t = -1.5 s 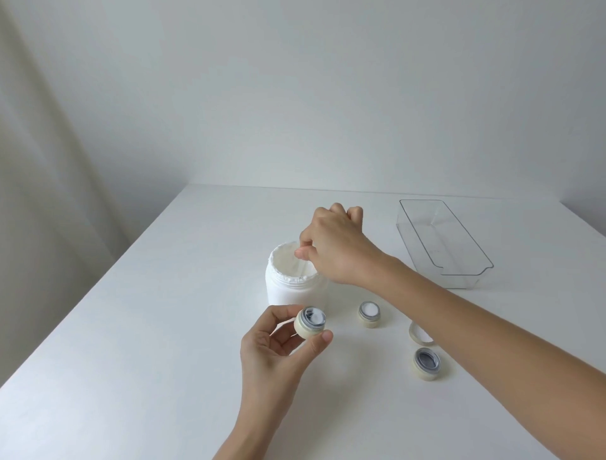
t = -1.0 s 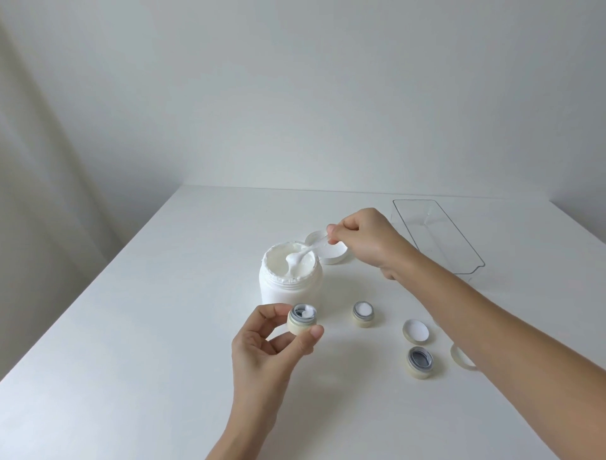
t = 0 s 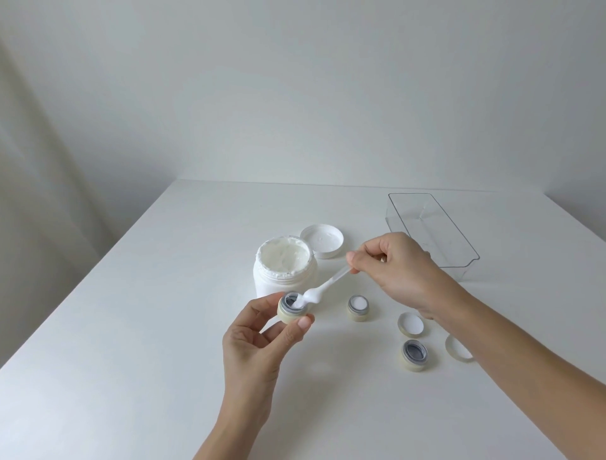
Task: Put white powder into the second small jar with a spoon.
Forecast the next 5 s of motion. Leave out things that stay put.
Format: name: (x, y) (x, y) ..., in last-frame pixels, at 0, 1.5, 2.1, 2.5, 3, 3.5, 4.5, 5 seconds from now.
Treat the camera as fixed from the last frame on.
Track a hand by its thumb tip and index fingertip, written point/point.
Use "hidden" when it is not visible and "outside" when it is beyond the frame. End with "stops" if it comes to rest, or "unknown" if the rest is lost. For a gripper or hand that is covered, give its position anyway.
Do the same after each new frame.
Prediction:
small clear plastic spoon: (331, 281) (297, 251) (295, 253) (310, 236) (319, 275) (333, 274) (334, 287) (296, 248)
left hand: (310, 321)/(294, 299) (309, 320)/(299, 299) (312, 327)/(295, 300) (307, 322)/(290, 299) (305, 322)/(291, 295) (307, 322)/(294, 297) (295, 314)/(295, 301) (305, 318)/(299, 294)
right hand: (347, 249)/(352, 276) (299, 234)/(305, 241) (307, 223)/(316, 247) (328, 218)/(325, 237) (334, 249)/(336, 274) (348, 244)/(351, 271) (372, 267)/(367, 269) (300, 231)/(304, 238)

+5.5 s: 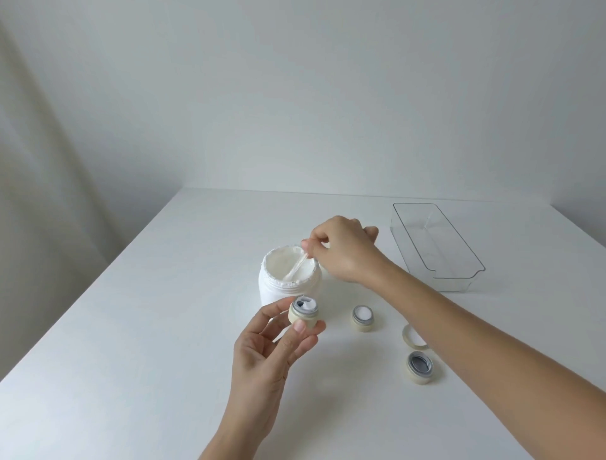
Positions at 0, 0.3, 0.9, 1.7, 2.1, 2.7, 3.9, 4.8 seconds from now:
small clear plastic spoon: (298, 265) (315, 248) (327, 286) (324, 296) (338, 295) (290, 260) (327, 286) (324, 298)
left hand: (303, 322)/(301, 299) (314, 337)/(304, 301) (312, 334)/(300, 305) (299, 323)/(306, 313) (295, 320)/(303, 309) (310, 326)/(305, 304) (308, 329)/(303, 297) (297, 315)/(309, 314)
right hand: (303, 235)/(311, 255) (335, 226)/(335, 247) (338, 260)/(340, 288) (346, 276)/(342, 284) (373, 276)/(368, 278) (286, 237)/(290, 245) (340, 262)/(343, 286) (350, 284)/(343, 286)

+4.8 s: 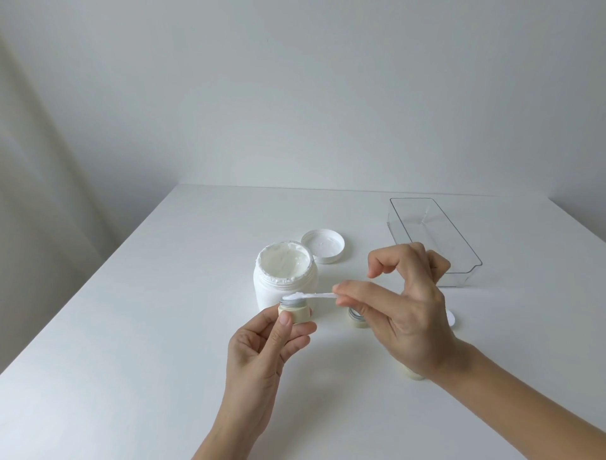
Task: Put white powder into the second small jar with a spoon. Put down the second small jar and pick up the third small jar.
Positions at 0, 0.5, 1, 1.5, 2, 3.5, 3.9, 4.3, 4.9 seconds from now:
small cream jar with silver rim: (294, 309) (294, 307) (304, 315) (305, 320) (299, 313) (303, 324) (362, 348) stops
small cream jar with silver rim: (412, 370) (412, 370) (412, 370) (412, 370) (412, 370) (412, 370) (412, 370) (412, 370) (420, 358)
small clear plastic spoon: (317, 295) (350, 276) (337, 285) (336, 288) (339, 293) (327, 256) (388, 246) (415, 262) (411, 255)
left hand: (290, 313)/(303, 311) (299, 322)/(297, 300) (308, 332)/(304, 296) (294, 318)/(318, 312) (308, 334)/(296, 302) (320, 349)/(299, 317) (374, 368)/(355, 318) (387, 370)/(371, 314) (430, 372)/(417, 330)
right hand: (343, 280)/(336, 282) (383, 259)/(379, 272) (363, 257)/(362, 286) (356, 255)/(354, 276) (362, 265)/(365, 292) (360, 239)/(349, 242) (424, 238)/(413, 246) (451, 265)/(436, 264) (443, 257)/(433, 258)

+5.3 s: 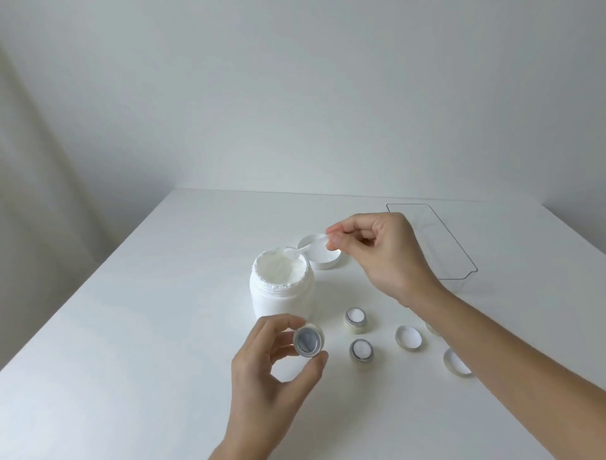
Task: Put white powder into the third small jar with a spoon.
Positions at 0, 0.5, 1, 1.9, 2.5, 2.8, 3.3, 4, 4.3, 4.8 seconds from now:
small cream jar with silver rim: (308, 340) (293, 334) (290, 332) (286, 333) (287, 332) (286, 332) (283, 329) (281, 322) (284, 321) (276, 321)
small clear plastic spoon: (312, 246) (288, 265) (291, 264) (315, 307) (307, 311) (314, 321) (303, 257) (290, 265) (306, 248) (303, 293)
left hand: (326, 355)/(310, 326) (310, 350)/(295, 320) (309, 352)/(291, 323) (307, 348)/(285, 318) (306, 347)/(291, 322) (303, 347)/(292, 322) (302, 345)/(284, 320) (297, 341)/(279, 318) (300, 344)/(282, 311) (293, 340)/(275, 314)
right hand: (333, 234)/(328, 235) (276, 247)/(287, 249) (298, 240)/(319, 253) (328, 275)/(344, 294) (322, 285)/(329, 295) (351, 302)/(338, 308) (317, 242)/(321, 245) (302, 240)/(323, 257) (320, 236)/(323, 250) (317, 267)/(323, 290)

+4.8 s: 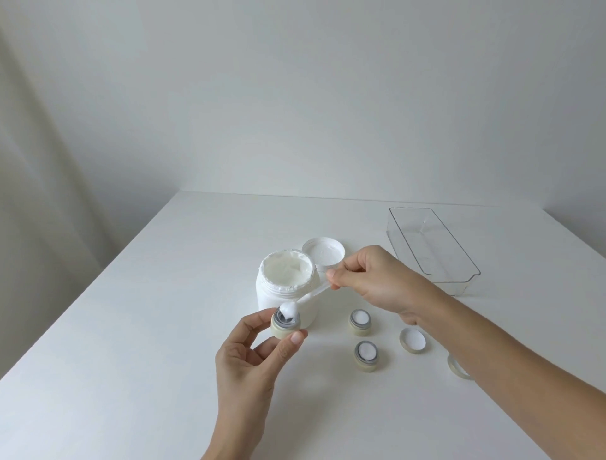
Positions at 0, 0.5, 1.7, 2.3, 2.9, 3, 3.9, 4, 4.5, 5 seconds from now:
small clear plastic spoon: (311, 295) (317, 287) (303, 260) (295, 270) (310, 253) (312, 263) (311, 290) (310, 294) (319, 305) (296, 261)
left hand: (302, 341)/(284, 316) (300, 336)/(287, 317) (297, 335)/(288, 315) (299, 338)/(291, 309) (297, 337)/(286, 315) (296, 337)/(285, 313) (298, 339)/(291, 319) (294, 337)/(290, 321) (286, 332)/(286, 321) (298, 334)/(296, 313)
right hand: (325, 270)/(330, 292) (336, 262)/(340, 282) (309, 246)/(315, 250) (296, 246)/(309, 261) (329, 237)/(328, 255) (329, 245)/(329, 262) (330, 262)/(334, 279) (327, 268)/(330, 279) (352, 278)/(350, 287) (300, 245)/(309, 250)

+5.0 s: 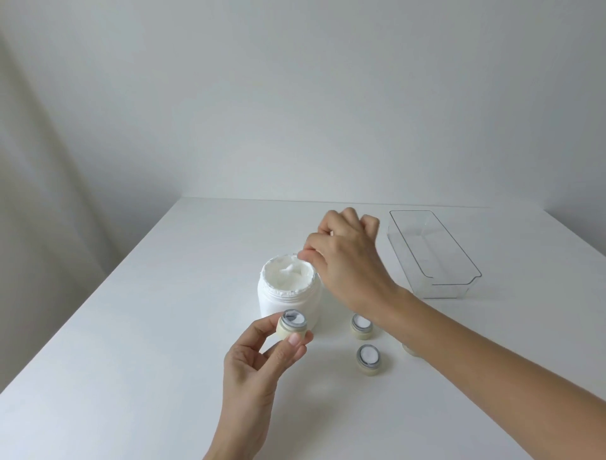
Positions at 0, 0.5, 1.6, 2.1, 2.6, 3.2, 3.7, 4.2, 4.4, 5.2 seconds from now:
small clear plastic spoon: (296, 266) hidden (312, 298) (314, 290) (313, 307) (299, 265) (303, 264) (306, 263) (312, 260) (313, 285)
right hand: (300, 250)/(309, 254) (289, 260)/(303, 273) (326, 272)/(332, 296) (334, 262)/(337, 281) (344, 286)/(341, 292) (303, 254)/(316, 259) (291, 258)/(314, 268) (324, 239)/(327, 259) (326, 242)/(329, 260) (333, 254)/(337, 274)

